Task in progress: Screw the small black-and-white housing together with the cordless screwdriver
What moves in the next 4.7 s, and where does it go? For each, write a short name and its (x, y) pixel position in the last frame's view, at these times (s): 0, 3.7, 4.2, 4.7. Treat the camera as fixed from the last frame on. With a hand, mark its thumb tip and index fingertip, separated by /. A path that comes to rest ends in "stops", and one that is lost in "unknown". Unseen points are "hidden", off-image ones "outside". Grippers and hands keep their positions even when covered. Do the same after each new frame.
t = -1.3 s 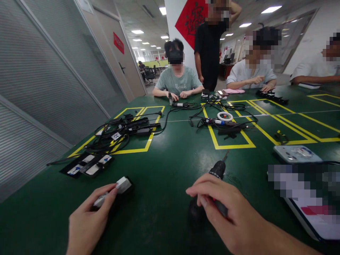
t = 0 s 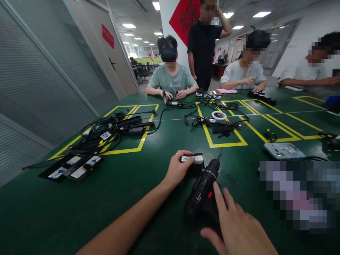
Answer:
small black-and-white housing: (192, 159) (192, 146) stops
black-and-red cordless screwdriver: (202, 193) hidden hidden (230, 173)
left hand: (193, 158)/(193, 156) (194, 149)/(193, 141) stops

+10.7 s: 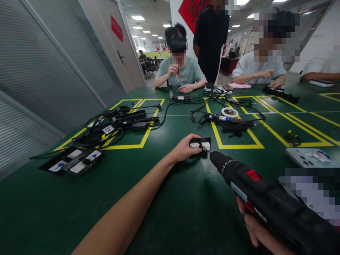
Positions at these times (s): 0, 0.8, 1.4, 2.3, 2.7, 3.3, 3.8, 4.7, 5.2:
right hand: (249, 208)/(243, 215) (255, 201)/(247, 211) (253, 203)/(245, 212) (254, 200)/(243, 209) (253, 193)/(246, 211) (254, 196)/(243, 208) (245, 214)/(244, 213) (250, 196)/(245, 213) (245, 195)/(242, 213)

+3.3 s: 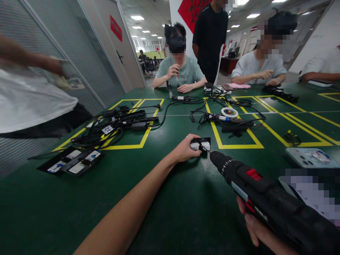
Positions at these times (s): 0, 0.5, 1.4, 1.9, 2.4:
right hand: (255, 197)/(244, 208) (246, 214)/(244, 213) (251, 196)/(245, 213) (245, 195)/(243, 213) (245, 215)/(243, 213)

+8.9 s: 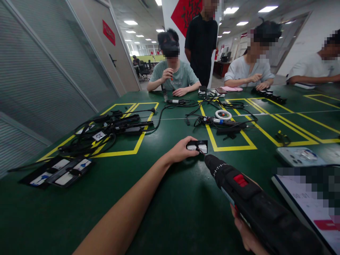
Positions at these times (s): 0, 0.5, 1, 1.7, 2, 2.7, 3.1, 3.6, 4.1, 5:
right hand: (257, 225)/(245, 200) (231, 213)/(223, 197) unknown

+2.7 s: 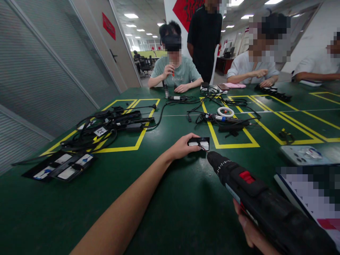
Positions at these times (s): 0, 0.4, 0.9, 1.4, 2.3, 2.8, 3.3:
right hand: (249, 185)/(235, 182) (252, 188)/(238, 174) (253, 189)/(238, 174) (249, 196)/(238, 192) unknown

